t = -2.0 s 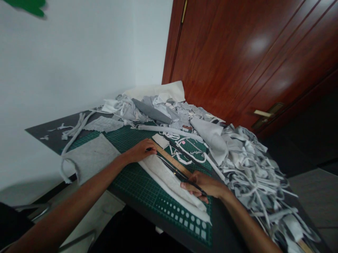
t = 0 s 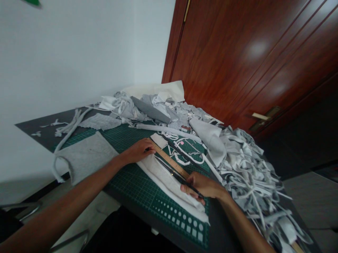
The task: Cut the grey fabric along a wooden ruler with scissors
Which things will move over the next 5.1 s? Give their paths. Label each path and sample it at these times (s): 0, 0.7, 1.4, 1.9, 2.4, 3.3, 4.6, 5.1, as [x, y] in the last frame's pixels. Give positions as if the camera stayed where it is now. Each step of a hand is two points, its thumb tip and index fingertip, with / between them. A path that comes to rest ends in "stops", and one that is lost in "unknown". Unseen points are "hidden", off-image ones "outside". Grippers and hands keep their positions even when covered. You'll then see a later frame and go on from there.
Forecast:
black scissors: [177, 176] [175, 174] [175, 175] [175, 174] [176, 174] [177, 177] [174, 172] [172, 170]
left hand: [157, 150]/[152, 154] [156, 151]/[154, 154] [157, 150]/[154, 153] [157, 150]/[154, 153] [156, 150]/[153, 153] [153, 153]/[151, 156] [151, 146]/[151, 152] [149, 149]/[153, 151]
right hand: [177, 192]/[193, 195] [173, 188]/[192, 193] [173, 189]/[190, 192] [174, 188]/[191, 192] [175, 187]/[191, 191] [180, 193]/[196, 194] [173, 190]/[184, 191] [172, 187]/[183, 189]

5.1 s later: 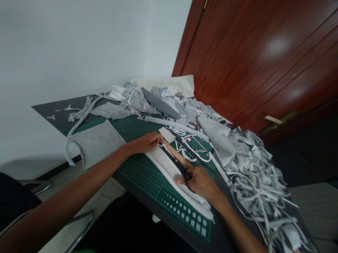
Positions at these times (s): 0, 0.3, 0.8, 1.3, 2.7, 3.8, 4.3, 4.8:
black scissors: [178, 164] [179, 163] [179, 163] [179, 164] [177, 162] [173, 159] [173, 159] [189, 151]
left hand: [157, 142]/[161, 144] [154, 143]/[161, 143] [156, 142]/[161, 143] [158, 143]/[162, 144] [157, 145]/[163, 138] [154, 145]/[162, 130] stops
right hand: [177, 180]/[188, 183] [176, 179]/[191, 182] [176, 180]/[192, 183] [176, 179]/[192, 183] [175, 181]/[187, 182] [176, 175]/[181, 175] [176, 174]/[181, 175] [188, 161]/[195, 166]

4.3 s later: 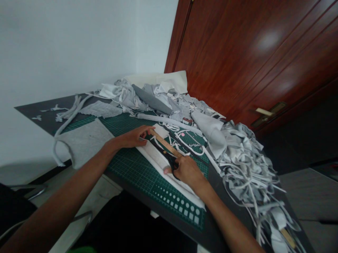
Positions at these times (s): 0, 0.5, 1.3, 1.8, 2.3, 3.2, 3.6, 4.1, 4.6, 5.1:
black scissors: [166, 155] [182, 146] [196, 144] stops
long light grey fabric piece: [165, 171] [169, 169] [170, 167] [164, 161] [168, 152] [167, 154] [163, 159] [160, 162] [160, 161] [163, 154]
thin fabric trimming: hidden [166, 152] [166, 151] [163, 145] [172, 142] [176, 154] stops
left hand: [146, 142]/[155, 129] [149, 141]/[155, 129] [153, 142]/[151, 143] [152, 140]/[149, 143] [155, 136]/[151, 138] [159, 150]/[166, 151] [159, 156]/[156, 155] [157, 150]/[153, 151] [157, 145]/[154, 146] [152, 132]/[150, 133]
right hand: [169, 169]/[175, 170] [181, 156]/[188, 161] [207, 153]/[205, 152] [168, 169]/[168, 158] [190, 156]/[189, 149] [170, 162]/[169, 161] [170, 171]/[164, 166] [174, 178]/[160, 177] [174, 181]/[162, 187] [175, 172]/[166, 168]

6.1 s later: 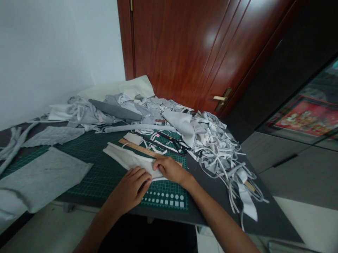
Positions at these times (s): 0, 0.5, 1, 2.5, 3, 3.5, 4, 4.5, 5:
left hand: [149, 180]/[151, 182] [149, 183]/[149, 187] [148, 179]/[153, 176] stops
right hand: [160, 167]/[154, 173] [160, 167]/[153, 173] [160, 167]/[153, 173] [156, 194]/[152, 175] [157, 194]/[157, 181] [161, 196]/[158, 183] [158, 190]/[156, 186] [159, 187]/[157, 188] [163, 185]/[160, 187]

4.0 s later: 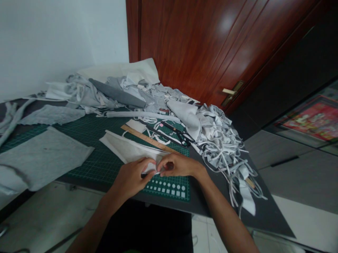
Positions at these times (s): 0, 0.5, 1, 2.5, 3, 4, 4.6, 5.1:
right hand: [159, 178]/[157, 175] [161, 176]/[158, 177] [165, 174]/[161, 176] [161, 176]/[155, 173] [165, 174]/[165, 175] [164, 171]/[162, 171] [163, 164]/[164, 166] [162, 157]/[163, 162]

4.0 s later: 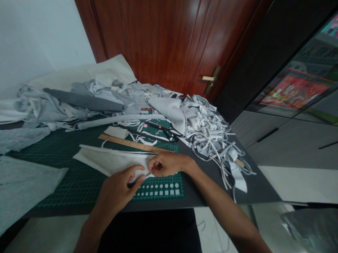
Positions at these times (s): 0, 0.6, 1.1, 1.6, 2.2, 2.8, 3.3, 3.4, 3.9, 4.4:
long light grey fabric piece: [128, 161] [128, 161] [129, 161] [132, 163] [133, 166] [136, 167] [137, 165] [137, 164] [132, 163] [132, 162]
left hand: [143, 175]/[142, 172] [143, 176]/[143, 173] [143, 177]/[147, 174] [143, 191]/[152, 195] [143, 197]/[153, 204] [146, 191]/[160, 188] [146, 189]/[156, 188] [146, 187]/[155, 186] [146, 184]/[153, 182] [147, 184]/[152, 182]
right hand: [155, 174]/[152, 176] [152, 168]/[153, 170] [149, 161]/[151, 166] [153, 166]/[150, 170] [157, 181]/[149, 171] [184, 210]/[171, 206] [185, 216]/[173, 221] [184, 214]/[171, 217] [177, 215]/[174, 217] [179, 209]/[174, 215]

